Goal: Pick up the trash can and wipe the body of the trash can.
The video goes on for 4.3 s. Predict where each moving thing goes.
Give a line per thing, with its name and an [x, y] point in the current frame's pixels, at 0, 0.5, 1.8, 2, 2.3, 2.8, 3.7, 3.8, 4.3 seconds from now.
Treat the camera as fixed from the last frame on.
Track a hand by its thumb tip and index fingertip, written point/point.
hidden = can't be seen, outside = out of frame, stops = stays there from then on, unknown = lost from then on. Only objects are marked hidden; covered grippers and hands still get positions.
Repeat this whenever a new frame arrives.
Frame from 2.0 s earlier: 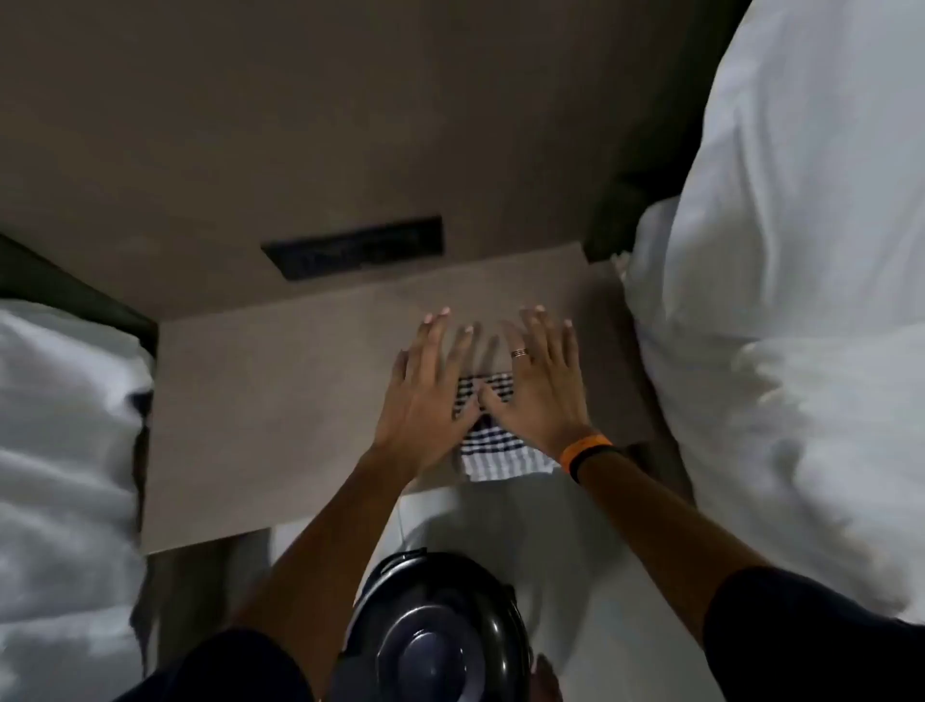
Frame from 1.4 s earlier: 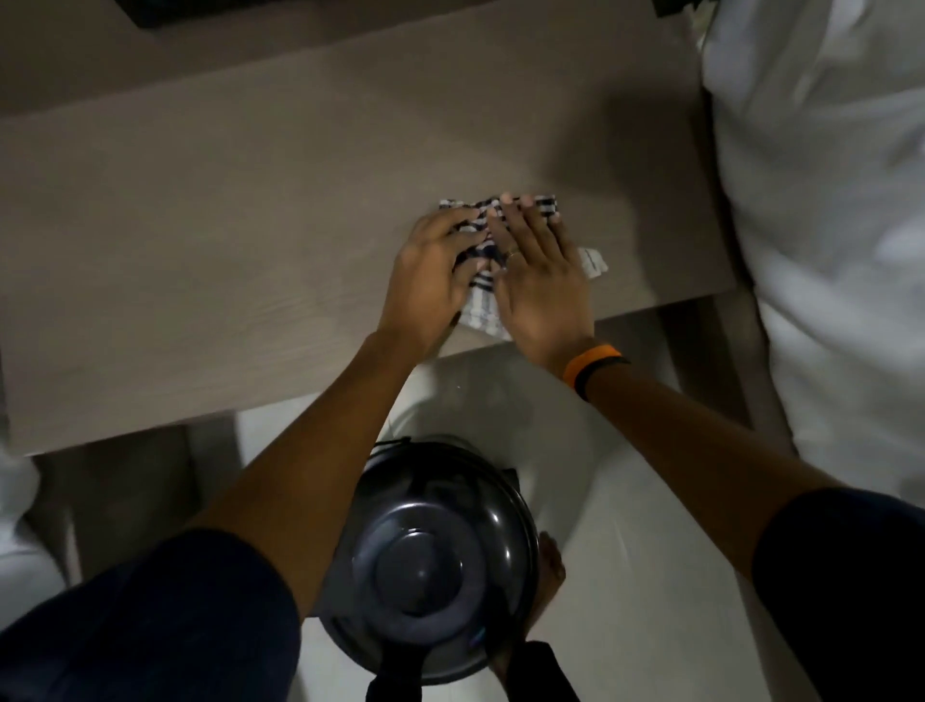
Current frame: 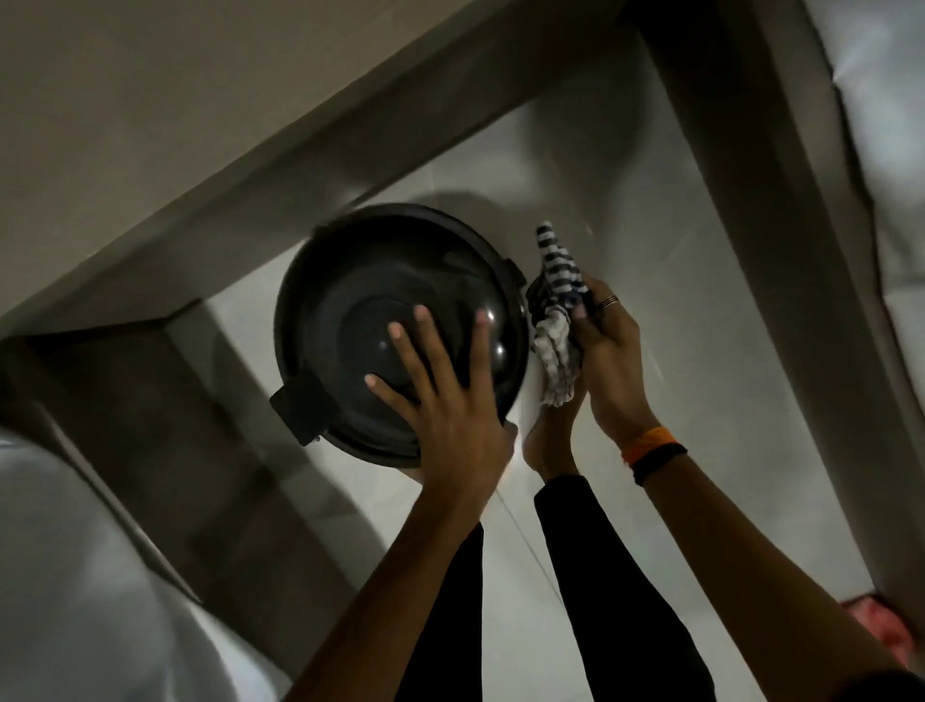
black-and-white checkered rag: [556, 311] [413, 314] [394, 258] [428, 285] [480, 292] [494, 320] [452, 306] [507, 302] [501, 309]
grey pedal trash can with black lid: [402, 336] [375, 320] [368, 314] [374, 321] [378, 309] [387, 310] [428, 331] [421, 357] [419, 347]
left hand: [511, 425]/[466, 315] [402, 369]/[282, 288] [395, 367]/[304, 248] [412, 375]/[322, 256] [420, 362]/[346, 232] [421, 358]/[340, 241] [420, 371]/[337, 273] [400, 370]/[325, 283] [392, 345]/[334, 275]
right hand: [576, 307]/[562, 283] [415, 337]/[423, 279] [383, 240]/[378, 211] [434, 301]/[429, 260] [473, 305]/[481, 271] [478, 323]/[494, 312] [468, 329]/[471, 284] [514, 309]/[520, 279] [517, 323]/[529, 288]

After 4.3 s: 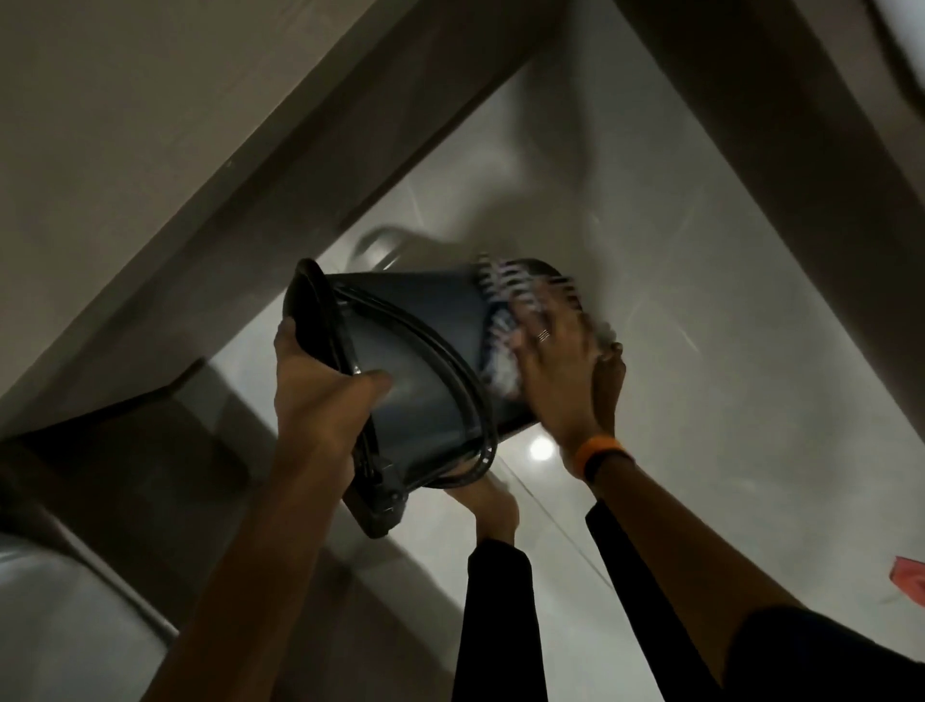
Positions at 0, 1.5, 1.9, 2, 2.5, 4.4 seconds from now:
black-and-white checkered rag: [509, 316] [529, 307] [516, 328] [545, 336] [568, 380] [431, 296]
grey pedal trash can with black lid: [422, 376] [453, 337] [452, 367] [446, 378] [442, 397] [427, 351]
left hand: [391, 380]/[317, 314] [457, 337]/[378, 249] [471, 423]/[404, 329] [470, 470]/[430, 388] [477, 333]/[386, 267] [406, 354]/[385, 289]
right hand: [528, 328]/[535, 288] [509, 344]/[533, 294] [509, 375]/[518, 322] [573, 366]/[580, 326] [576, 365]/[567, 334] [425, 289]/[423, 239]

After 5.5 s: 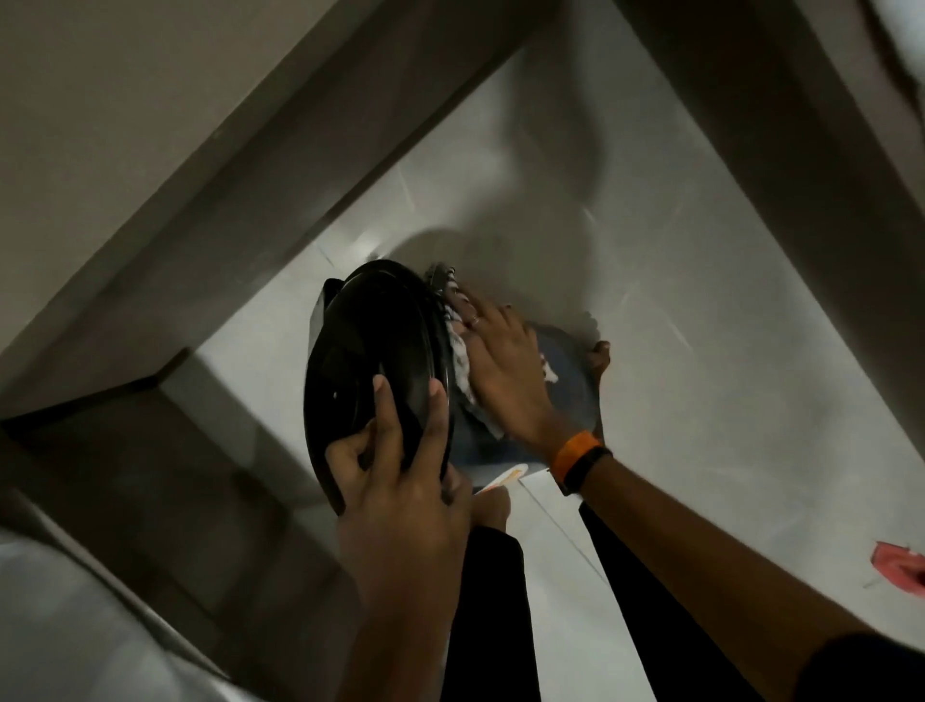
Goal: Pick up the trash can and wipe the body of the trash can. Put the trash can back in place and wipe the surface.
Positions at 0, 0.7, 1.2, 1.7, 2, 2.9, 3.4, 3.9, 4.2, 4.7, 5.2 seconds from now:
black-and-white checkered rag: [462, 344] [530, 390] [510, 379] [526, 375] [534, 372] [449, 367] [486, 357] [511, 344] [531, 313] [514, 255] [296, 6]
grey pedal trash can with black lid: [441, 391] [465, 422] [455, 406] [443, 404] [436, 418] [377, 391] [382, 413] [393, 421] [419, 423] [454, 393] [417, 400]
left hand: [442, 477]/[439, 403] [500, 543]/[514, 470] [433, 483]/[413, 431] [428, 464]/[378, 402] [409, 358]/[343, 312] [417, 495]/[361, 414] [456, 530]/[414, 486] [487, 547]/[418, 439] [556, 515]/[453, 408] [575, 393]/[495, 327] [321, 244]/[187, 156]
right hand: [455, 319]/[439, 292] [532, 362]/[514, 337] [502, 386]/[499, 346] [541, 361]/[530, 340] [537, 349]/[521, 346] [454, 350]/[443, 318] [490, 330]/[480, 310] [496, 319]/[487, 318] [536, 288]/[521, 310] [543, 257]/[520, 241] [316, 10]/outside

